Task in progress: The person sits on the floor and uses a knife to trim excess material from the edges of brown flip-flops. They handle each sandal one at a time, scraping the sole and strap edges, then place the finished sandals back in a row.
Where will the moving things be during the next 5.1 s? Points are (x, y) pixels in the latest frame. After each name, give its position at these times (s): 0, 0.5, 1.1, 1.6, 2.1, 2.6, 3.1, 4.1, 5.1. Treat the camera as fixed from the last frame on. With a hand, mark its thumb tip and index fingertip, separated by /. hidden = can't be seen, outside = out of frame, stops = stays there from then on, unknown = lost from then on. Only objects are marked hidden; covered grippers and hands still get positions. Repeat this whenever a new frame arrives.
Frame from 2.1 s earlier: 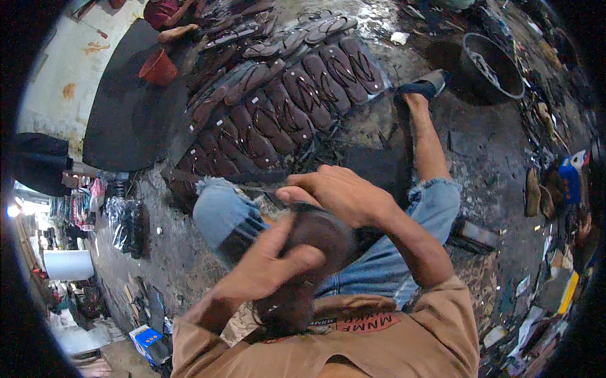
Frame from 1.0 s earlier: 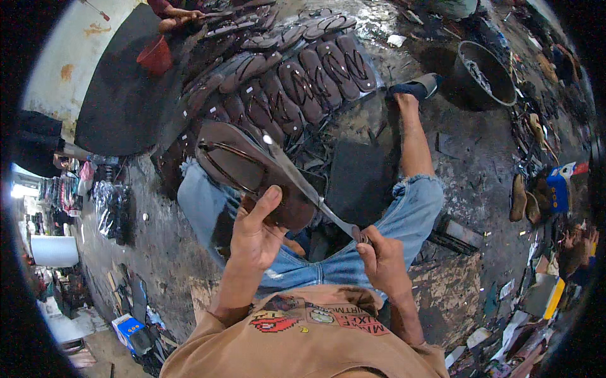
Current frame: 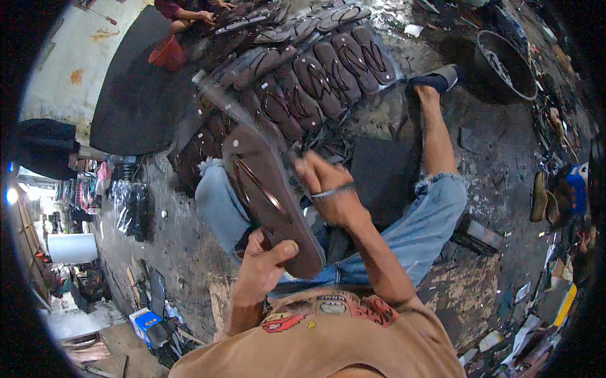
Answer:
long knife with wooden handle: (258, 128) (323, 121) (301, 191) (303, 231) (290, 239) (351, 217) (301, 211) (461, 173) (435, 92)
brown flip-flop with round sticker: (270, 198) (285, 227) (291, 247) (276, 265) (309, 306) (260, 192) (262, 203) hidden hidden
left hand: (297, 250)/(298, 227) (252, 174)/(262, 168) (275, 203)/(279, 192) (284, 256)/(285, 232) (319, 313)/(327, 288) (269, 218)/(279, 200) (294, 250)/(289, 227) (395, 199)/(379, 167) (354, 152)/(337, 141)
right hand: (298, 170)/(303, 161) (340, 207)/(332, 198) (338, 235)/(344, 230) (369, 268)/(366, 259) (339, 266)/(339, 253) (381, 266)/(374, 260) (344, 254)/(348, 245) (447, 196)/(430, 197) (407, 128)/(410, 125)

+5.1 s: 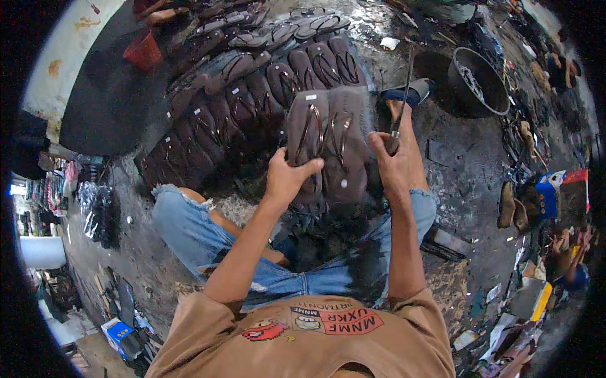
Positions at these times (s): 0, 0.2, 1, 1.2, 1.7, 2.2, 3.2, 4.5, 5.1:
long knife with wooden handle: (403, 106) (388, 162) (335, 188) (332, 181) (330, 179) (304, 150) (358, 98) (231, 167) (297, 291)
brown flip-flop with rectangular label: (307, 144) (299, 160) (300, 162) (303, 163) (298, 157) (300, 159) (289, 193) (242, 261) (244, 304)
brown flip-flop with round sticker: (347, 144) (331, 155) (332, 149) (333, 150) (328, 143) (330, 148) hidden (332, 208) (332, 208)
left hand: (319, 164)/(302, 153) (303, 170)/(304, 175) (300, 161)/(302, 173) (303, 162)/(308, 172) (305, 159)/(311, 170) (301, 160)/(308, 172) (292, 245)/(282, 214) (222, 211)/(230, 195) (253, 301)/(249, 273)
right hand: (373, 141)/(376, 137) (377, 173)/(377, 173) (338, 203)/(347, 214) (334, 193)/(351, 206) (331, 184)/(346, 188) (318, 181)/(326, 174) (332, 142)/(314, 149) (277, 218)/(282, 215) (351, 318)/(352, 311)

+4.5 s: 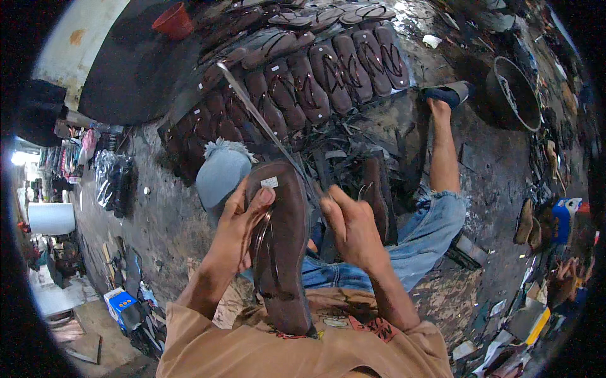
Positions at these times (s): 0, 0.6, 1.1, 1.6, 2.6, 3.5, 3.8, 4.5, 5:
long knife with wooden handle: (279, 144) (327, 282) (374, 230) (338, 232) (273, 173) (328, 250) (308, 191) (390, 119) (439, 194)
brown flip-flop with rectangular label: (282, 246) (274, 289) (298, 270) (273, 181) (271, 202) (290, 252) (292, 249) (250, 157) (262, 81)
left hand: (270, 190)/(276, 173) (290, 290)/(286, 258) (318, 288)/(311, 263) (298, 216)/(300, 196) (291, 259)/(290, 230) (269, 190)/(284, 185) (285, 196)/(288, 184) (265, 175)/(282, 158) (290, 130)/(305, 117)
right hand: (323, 203)/(326, 200) (378, 315)/(377, 307) (390, 230)/(374, 226) (365, 290)/(366, 281) (322, 223)/(324, 222) (362, 294)/(364, 292) (345, 234)/(357, 230) (402, 128)/(385, 148) (430, 222)/(413, 217)

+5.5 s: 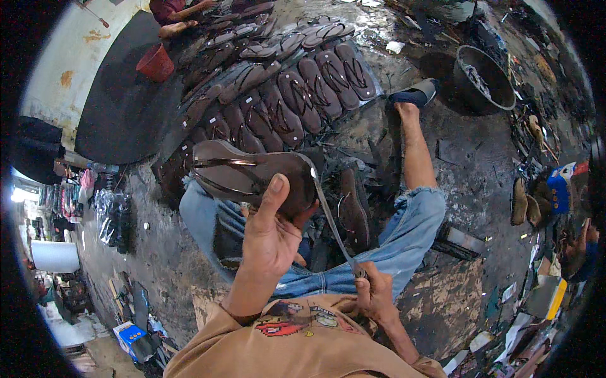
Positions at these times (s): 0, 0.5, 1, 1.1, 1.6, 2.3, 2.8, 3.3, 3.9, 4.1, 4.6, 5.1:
long knife with wooden handle: (336, 232) (291, 215) (451, 223) (472, 209) (449, 158) (355, 183) (300, 197) (244, 130) (343, 122) (353, 243) (287, 212) (356, 139)
brown flip-flop with rectangular label: (254, 178) (257, 204) (196, 49) (197, 50) hidden hidden hidden hidden hidden hidden hidden hidden
brown flip-flop with round sticker: (353, 208) (353, 208) (353, 208) (353, 208) (367, 187) (291, 162) (280, 182) (251, 179) (296, 226) (268, 254) (272, 266) (266, 249)
left hand: (276, 184)/(278, 169) (292, 240)/(286, 216) (252, 90)/(263, 93) (359, 162)/(315, 148) (324, 194)/(342, 150) (300, 188)/(285, 172) (282, 224)/(280, 194) (251, 216)/(262, 202) (283, 182)/(280, 165) (236, 200)/(245, 196) (256, 223)/(254, 209) (263, 255)/(260, 220)
right hand: (354, 276)/(356, 269) (345, 251)/(355, 248) (460, 223)/(442, 225) (464, 224)/(445, 224) (433, 185)/(423, 173) (313, 233)/(320, 235) (325, 241)/(332, 238) (280, 163)/(296, 161) (317, 199)/(320, 181) (357, 248)/(344, 247) (322, 256)/(327, 253) (365, 198)/(352, 196)

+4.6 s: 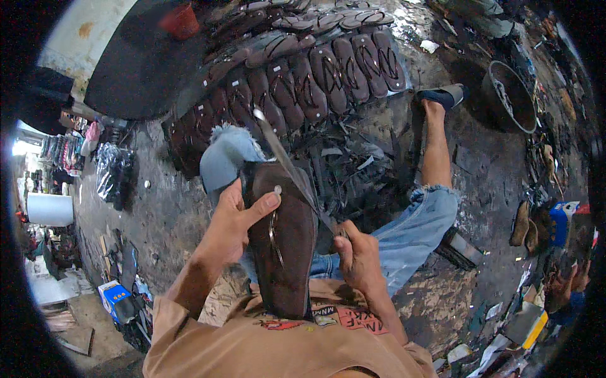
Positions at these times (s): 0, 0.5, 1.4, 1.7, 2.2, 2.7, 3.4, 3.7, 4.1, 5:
long knife with wooden handle: (305, 187) (391, 124) (405, 182) (438, 182) (336, 226) (289, 175) (355, 78) (369, 175) (314, 223) (418, 147)
brown flip-flop with round sticker: (282, 241) (281, 222) (291, 176) (280, 143) (286, 170) (284, 180) (303, 182) (259, 216) (259, 238) (250, 61)
left hand: (278, 192)/(275, 177) (284, 227)/(285, 189) (278, 188)/(258, 142) (288, 181)/(294, 163) (298, 203)/(304, 190) (299, 234)/(300, 214) (302, 256)/(289, 223) (246, 158)/(262, 156) (246, 181)/(263, 180) (244, 136)/(251, 120)
right hand: (334, 239)/(339, 235) (393, 185)/(377, 180) (408, 181)/(395, 187) (425, 213)/(409, 208) (363, 274)/(369, 267) (334, 223)/(329, 197) (326, 118)/(312, 126) (357, 185)/(350, 178) (347, 274)/(349, 268) (417, 146)/(403, 151)

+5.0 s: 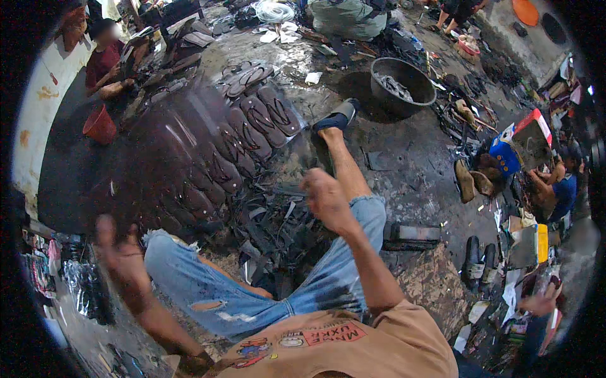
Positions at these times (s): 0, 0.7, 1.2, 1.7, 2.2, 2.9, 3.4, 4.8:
long knife with wooden handle: (311, 180) (271, 249) (221, 251) (376, 164) (297, 141) (319, 127) (261, 127) (422, 220)
brown flip-flop with round sticker: (156, 165) (201, 240) (210, 253) (107, 109) hidden hidden hidden hidden
long sheet of brown flip-flops: (216, 163) (216, 163) (216, 163) (216, 163) (216, 163) (167, 150) (144, 165) (375, 162)
left hand: (168, 228)/(170, 214) (220, 247)/(223, 234) (250, 282)/(242, 266) (98, 136)/(113, 130) (153, 273)/(153, 272) (128, 279)/(125, 274) (152, 236)/(144, 205) (322, 183)/(290, 150)
right hand: (307, 180)/(301, 189) (314, 277)/(318, 271) (276, 268)/(281, 265) (354, 200)/(355, 202) (285, 149)/(287, 152) (310, 122)/(308, 127) (245, 136)/(247, 120) (421, 216)/(418, 220)

